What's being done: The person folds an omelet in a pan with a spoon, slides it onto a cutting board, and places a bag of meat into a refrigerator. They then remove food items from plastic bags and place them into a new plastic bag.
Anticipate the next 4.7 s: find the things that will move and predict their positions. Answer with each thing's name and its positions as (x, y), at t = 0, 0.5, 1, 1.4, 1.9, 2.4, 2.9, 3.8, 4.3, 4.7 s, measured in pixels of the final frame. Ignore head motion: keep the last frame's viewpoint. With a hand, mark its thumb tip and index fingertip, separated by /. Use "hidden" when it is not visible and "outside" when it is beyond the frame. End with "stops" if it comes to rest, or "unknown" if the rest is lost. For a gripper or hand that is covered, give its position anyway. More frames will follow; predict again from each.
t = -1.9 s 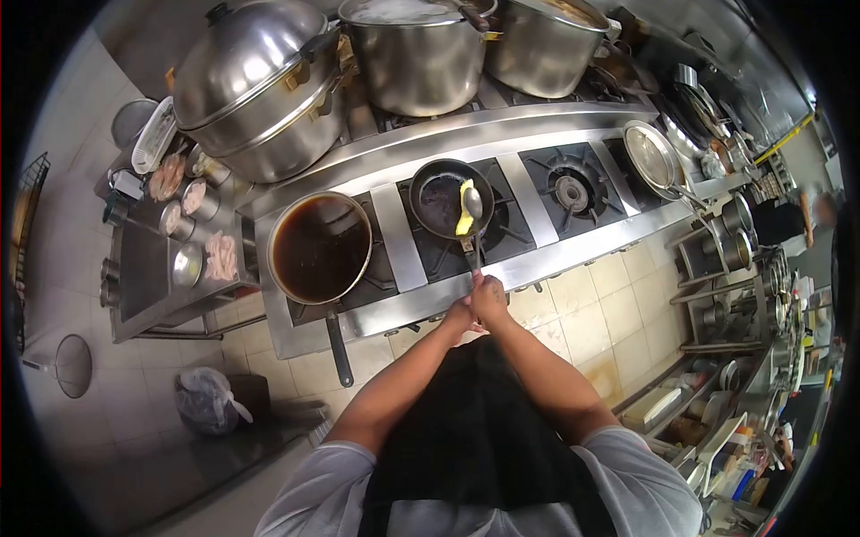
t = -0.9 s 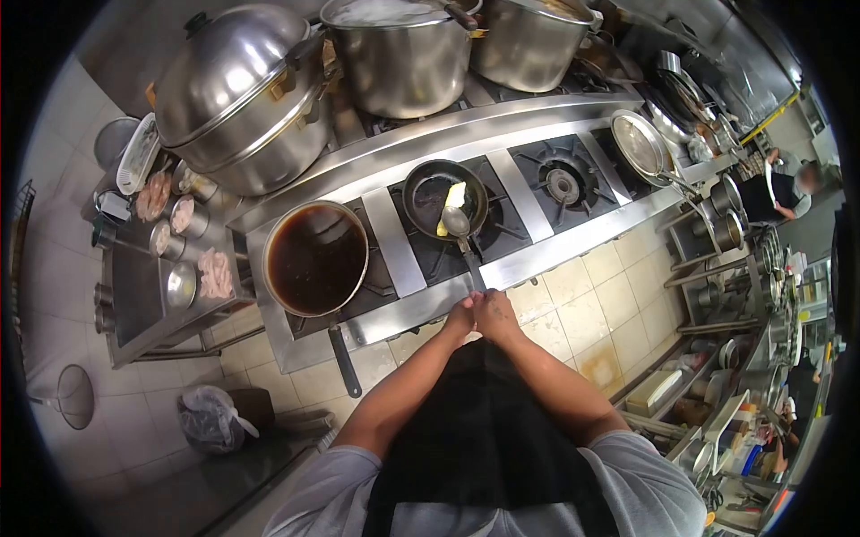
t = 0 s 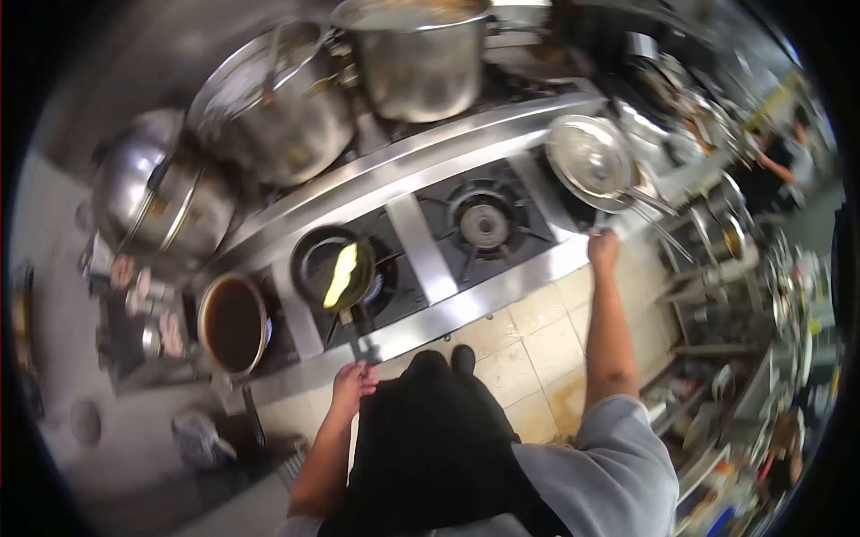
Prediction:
small black frying pan: (332, 268) (331, 270) (328, 277) (329, 293) (325, 295) (326, 292) (328, 289) (335, 459) outside outside
folded yellow omelet: (341, 275) (341, 275) (346, 272) (352, 279) (351, 279) (352, 278) (354, 275) (341, 417) outside outside
left hand: (362, 358)/(366, 361) (382, 350)/(387, 347) (383, 405)/(385, 394) (383, 458)/(390, 456) (378, 388)/(390, 384) (384, 355)/(394, 349) (387, 356)/(394, 350) outside outside outside
right hand: (589, 227)/(600, 230) (543, 234)/(551, 231) (386, 337)/(388, 342) (397, 338)/(397, 345) (389, 334)/(390, 345) (390, 327)/(391, 340) (391, 326)/(394, 336) (406, 429)/(405, 418) outside outside

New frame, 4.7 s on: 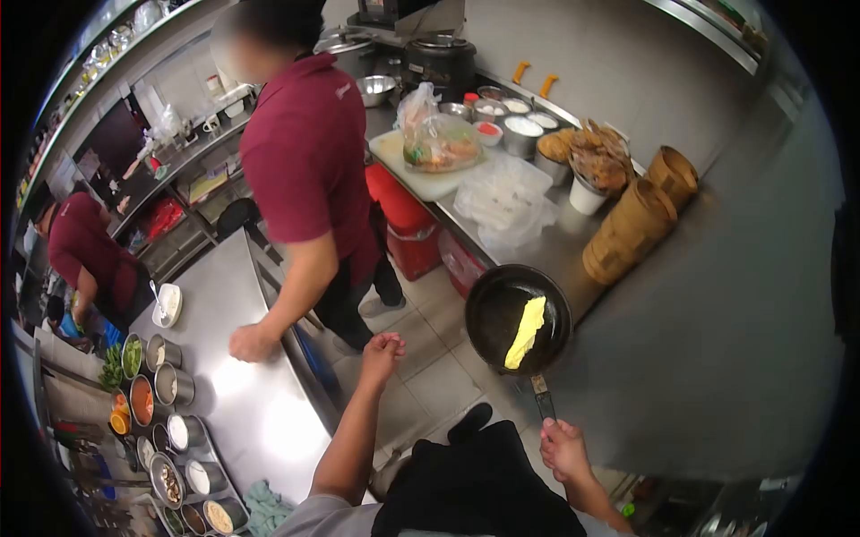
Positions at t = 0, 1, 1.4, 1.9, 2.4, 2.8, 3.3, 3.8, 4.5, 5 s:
small black frying pan: (517, 320) (552, 207) (548, 223) (532, 269) (502, 210) (472, 143) (465, 119) (454, 109) (484, 93) (481, 260)
folded yellow omelet: (525, 333) (563, 237) (557, 253) (543, 285) (517, 232) (491, 161) (460, 144) (459, 136) (462, 148) (462, 148)
clear plastic bag of mixed food packets: (441, 142) (451, 139) (429, 195) (376, 342) (263, 418) (259, 415) (261, 426) stops
left hand: (394, 332)/(397, 331) (448, 119)/(445, 121) (419, 160)/(417, 164) (328, 318)/(321, 327) (225, 413)/(227, 418) (215, 413)/(218, 417) (223, 414)/(222, 426) (225, 417)/(226, 430) (228, 421)/(229, 428) (237, 410)/(226, 431)
right hand: (548, 416)/(546, 433) (569, 273)/(565, 290) (579, 307)/(576, 324) (597, 353)/(600, 368) (557, 284)/(562, 303) (517, 186)/(521, 198) (502, 139)/(509, 149) (494, 126)/(502, 133) (525, 134)/(532, 144) (542, 336)/(544, 354)

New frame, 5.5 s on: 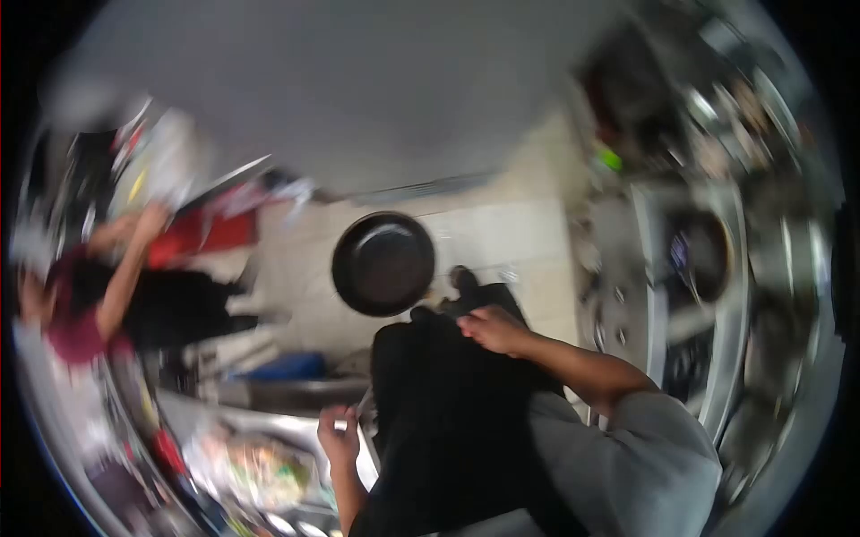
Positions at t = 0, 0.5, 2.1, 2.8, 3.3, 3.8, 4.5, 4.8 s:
small black frying pan: (383, 263) (550, 353) hidden hidden hidden hidden hidden hidden
clear plastic bag of mixed food packets: (266, 474) (266, 474) (266, 474) (266, 474) (263, 473) (271, 480) (298, 472) (295, 484)
right hand: (458, 317)/(470, 332) (540, 399)/(538, 411) unknown

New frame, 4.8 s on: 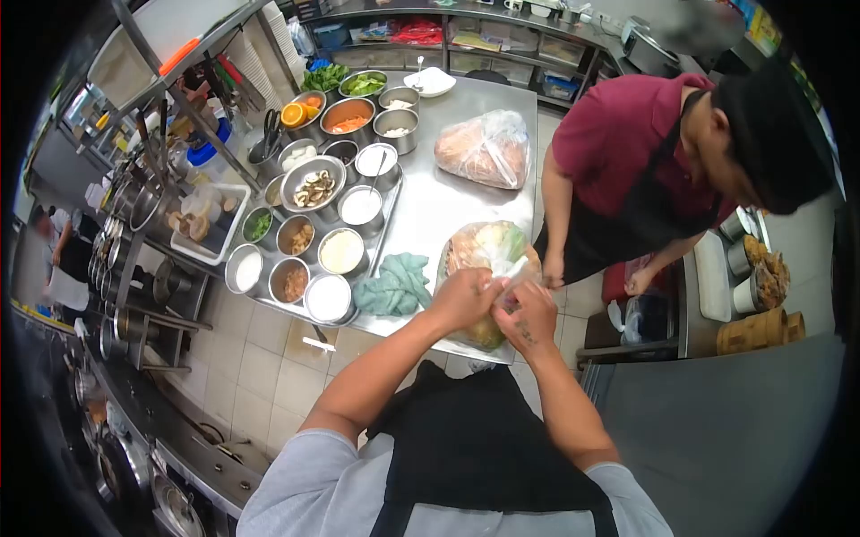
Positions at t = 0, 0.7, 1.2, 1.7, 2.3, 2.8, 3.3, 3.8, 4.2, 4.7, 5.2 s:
clear plastic bag of mixed food packets: (486, 275) (478, 280) (477, 287) (492, 308) (479, 319) (476, 316) (480, 302) (475, 283) (482, 274) (485, 285) (485, 285)
small packet of orange food: hidden hidden hidden hidden hidden hidden hidden (497, 261) (497, 261) (513, 237) (517, 266)
small packet of orange food: hidden hidden hidden hidden hidden hidden hidden (458, 249) (458, 249) (470, 242) (453, 182)
left hand: (502, 277)/(489, 289) (484, 312)/(472, 301) (441, 327)/(447, 305) (459, 331)/(476, 295) (504, 258)/(506, 262) (518, 263)/(509, 265) (500, 240)/(489, 248) (434, 214)/(417, 223) (432, 235)/(423, 235) (484, 241)/(494, 222) (456, 172)/(463, 172)
right hand: (495, 303)/(511, 301) (515, 309)/(519, 307) (539, 299)/(540, 300) (519, 288)/(529, 280) (504, 307)/(526, 284) (517, 301)/(526, 291) (535, 294)/(537, 297) (550, 288)/(554, 299) (517, 262)/(530, 245) (530, 241)/(532, 235) (521, 276)/(530, 254)

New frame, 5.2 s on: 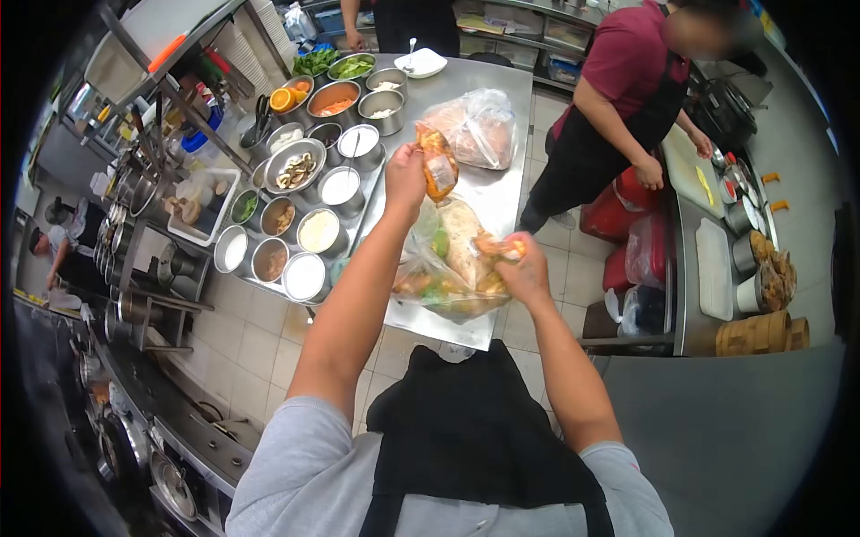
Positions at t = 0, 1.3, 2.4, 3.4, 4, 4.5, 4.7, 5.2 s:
knotted plastic bag of pink meat: (472, 129) (472, 129) (472, 129) (472, 129) (472, 129) (472, 129) (469, 131) (474, 148)
small packet of orange food: (501, 248) (434, 238) (420, 313) (443, 237) (431, 244) stops
small packet of orange food: (435, 161) (418, 212) (394, 293) (454, 221) (420, 229) stops
left hand: (427, 150)/(436, 149) (428, 211)/(441, 202) (405, 295)/(417, 282) (428, 247)/(433, 197) (452, 244)/(428, 215) (397, 293)/(391, 290) (385, 283)/(382, 282) (515, 205)/(510, 203)
right hand: (498, 259)/(509, 235) (434, 263)/(458, 219) (421, 245)/(428, 212) (504, 257)/(517, 241) (568, 321)/(574, 307) (521, 181)/(518, 176) (475, 122)/(475, 108) (496, 163)/(499, 157)

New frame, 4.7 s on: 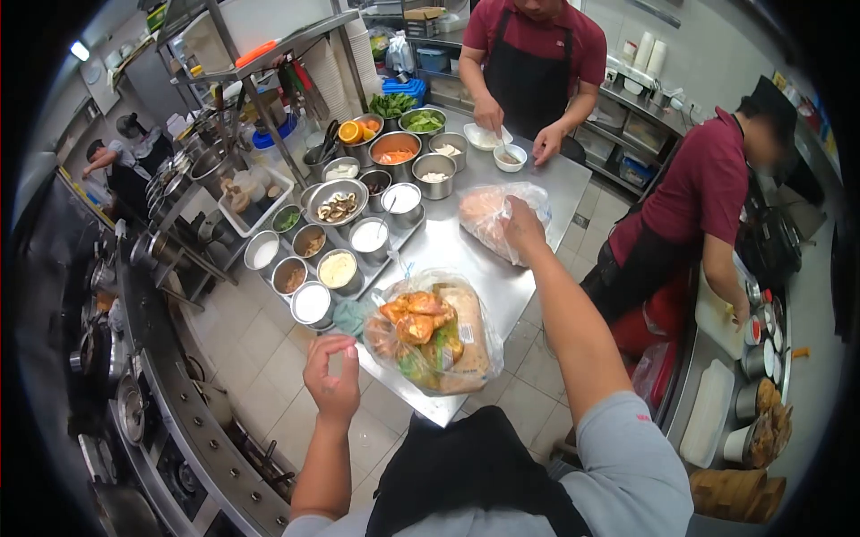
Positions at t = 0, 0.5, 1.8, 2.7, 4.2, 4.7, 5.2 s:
knotted plastic bag of pink meat: (503, 220) (502, 238) (506, 248) (501, 251) (506, 251) (505, 248) (504, 243)
left hand: (351, 345)/(349, 343) (491, 317)/(487, 314) (500, 270)/(499, 266) (495, 266)/(492, 263) (508, 267)/(500, 257) stops
right hand: (504, 216)/(509, 202) (509, 263)/(516, 257) (515, 269)/(516, 268) (527, 249)/(532, 246) (524, 266)/(523, 263) (521, 263)/(523, 260) (515, 261)/(516, 258)

